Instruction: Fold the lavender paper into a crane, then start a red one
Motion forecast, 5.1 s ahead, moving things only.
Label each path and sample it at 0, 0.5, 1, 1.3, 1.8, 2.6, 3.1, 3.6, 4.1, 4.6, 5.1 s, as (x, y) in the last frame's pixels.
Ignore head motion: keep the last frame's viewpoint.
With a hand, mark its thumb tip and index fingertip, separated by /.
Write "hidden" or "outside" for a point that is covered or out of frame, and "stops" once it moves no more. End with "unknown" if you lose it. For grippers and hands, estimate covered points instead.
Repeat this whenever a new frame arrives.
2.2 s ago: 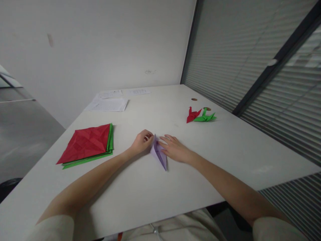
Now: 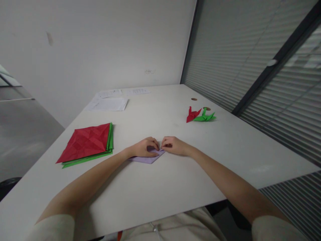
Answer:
lavender origami paper: (148, 158) (149, 157) (150, 158) (151, 158) (151, 160) (155, 160) (156, 153) (157, 155) (157, 160) (157, 158) (158, 163)
left hand: (158, 155)/(160, 152) (158, 154)/(159, 151) (159, 155)/(160, 149) (160, 156)/(162, 141) (161, 152)/(162, 144) (162, 159)/(159, 147) (163, 146)/(158, 149) (165, 142)/(162, 147) (165, 141)/(165, 146) stops
right hand: (163, 149)/(162, 151) (163, 147)/(163, 148) (162, 148)/(162, 149) (160, 147)/(161, 147) (162, 153)/(161, 152) (160, 149)/(161, 150) (162, 138)/(163, 139) (163, 136)/(163, 136) (162, 137)/(163, 139) (164, 134)/(164, 137) (162, 138)/(163, 139)

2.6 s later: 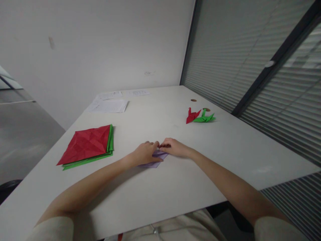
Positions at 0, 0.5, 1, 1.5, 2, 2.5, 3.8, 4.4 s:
lavender origami paper: (155, 161) (156, 155) (158, 157) (157, 161) (157, 160) (158, 165) (161, 167) (148, 171)
left hand: (163, 160)/(159, 148) (163, 148)/(158, 150) (165, 144)/(163, 149) (165, 143)/(165, 147) (164, 140)/(163, 145) (164, 141)/(164, 147) (164, 143)/(164, 148) (164, 148)/(163, 153)
right hand: (160, 150)/(161, 151) (162, 140)/(163, 140) (163, 137)/(163, 137) (162, 138)/(163, 141) (164, 135)/(164, 138) (162, 139)/(163, 140) (163, 137)/(164, 141) (164, 146)/(164, 145)

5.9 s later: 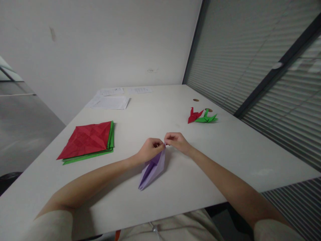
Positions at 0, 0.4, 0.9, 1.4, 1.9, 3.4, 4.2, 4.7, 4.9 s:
lavender origami paper: (153, 167) (155, 169) (154, 167) (153, 169) (153, 168) (158, 162) (163, 147) (161, 140) (161, 140)
left hand: (165, 145)/(164, 150) (166, 144)/(166, 148) (165, 145)/(165, 148) (165, 144)/(165, 148) (166, 144)/(166, 148) (164, 140)/(165, 144) (160, 146)/(159, 141) (163, 149)/(160, 141) (163, 150)/(162, 141)

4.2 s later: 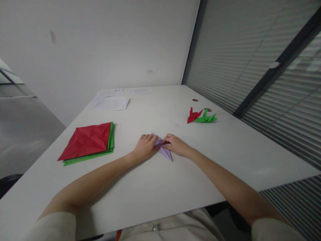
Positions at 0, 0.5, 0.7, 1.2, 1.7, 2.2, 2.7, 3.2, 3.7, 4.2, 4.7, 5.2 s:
lavender origami paper: (162, 147) (160, 140) (160, 140) (161, 141) (161, 141) (162, 143) (162, 142) (163, 142) (163, 141) (160, 141) stops
left hand: (160, 146)/(159, 141) (162, 149)/(159, 141) (162, 150)/(161, 141) (158, 149)/(161, 149) (156, 146)/(158, 146) (155, 146)/(162, 147) (152, 145)/(161, 146) (158, 148)/(161, 148) (158, 146)/(160, 145) (160, 147)/(159, 146) (158, 153)/(157, 152) (159, 156)/(161, 154)
right hand: (163, 146)/(163, 146) (164, 142)/(161, 141) (164, 145)/(160, 143) (165, 144)/(163, 144) (165, 142)/(164, 142) (167, 141)/(167, 141) (167, 140)/(167, 141) (167, 141)/(168, 141) (164, 144)/(164, 140) (161, 146)/(161, 146) (164, 149)/(164, 151) (166, 143)/(165, 145)

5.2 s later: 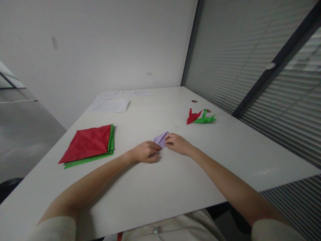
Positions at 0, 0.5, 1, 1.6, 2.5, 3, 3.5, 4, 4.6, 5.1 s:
lavender origami paper: (160, 141) (164, 150) (163, 150) (163, 150) (164, 153) (164, 153) (166, 154) (167, 155) (171, 155) (167, 145)
left hand: (159, 157)/(161, 155) (160, 149)/(164, 145) (159, 149)/(162, 146) (159, 149)/(161, 144) (160, 150)/(161, 143) (159, 151)/(162, 142) (161, 153)/(163, 142) (162, 155)/(165, 144) (164, 160)/(167, 147) (159, 147)/(159, 138)
right hand: (165, 144)/(165, 146) (165, 146)/(162, 147) (165, 149)/(162, 148) (166, 150)/(163, 149) (163, 148)/(159, 142) (163, 147)/(159, 143) (164, 146)/(160, 143) (164, 144)/(161, 145) (166, 143)/(162, 143) (167, 144)/(163, 143)

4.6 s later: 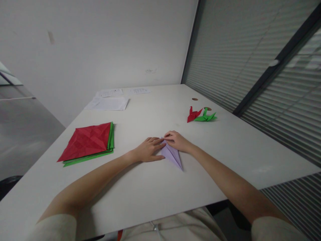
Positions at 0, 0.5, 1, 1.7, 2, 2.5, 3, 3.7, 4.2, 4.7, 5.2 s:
lavender origami paper: (171, 153) (167, 143) (164, 141) (164, 140) (164, 141) (163, 137) (165, 132) (160, 126) (171, 133) (170, 136) (163, 138)
left hand: (164, 158)/(167, 145) (159, 145)/(159, 136) (154, 141)/(155, 139) (158, 140)/(157, 138) (158, 140)/(157, 140) (159, 140)/(159, 139) (158, 144)/(157, 143) (162, 139)/(160, 142) (168, 150)/(163, 152) (166, 145)/(166, 146) (164, 142)/(163, 143)
right hand: (166, 141)/(162, 141) (167, 142)/(163, 141) (166, 143)/(163, 141) (166, 138)/(164, 139) (164, 143)/(162, 141) (166, 138)/(162, 138) (167, 136)/(163, 137) (168, 134)/(167, 122) (168, 129)/(168, 131) (169, 129)/(168, 133) (163, 137)/(165, 139)

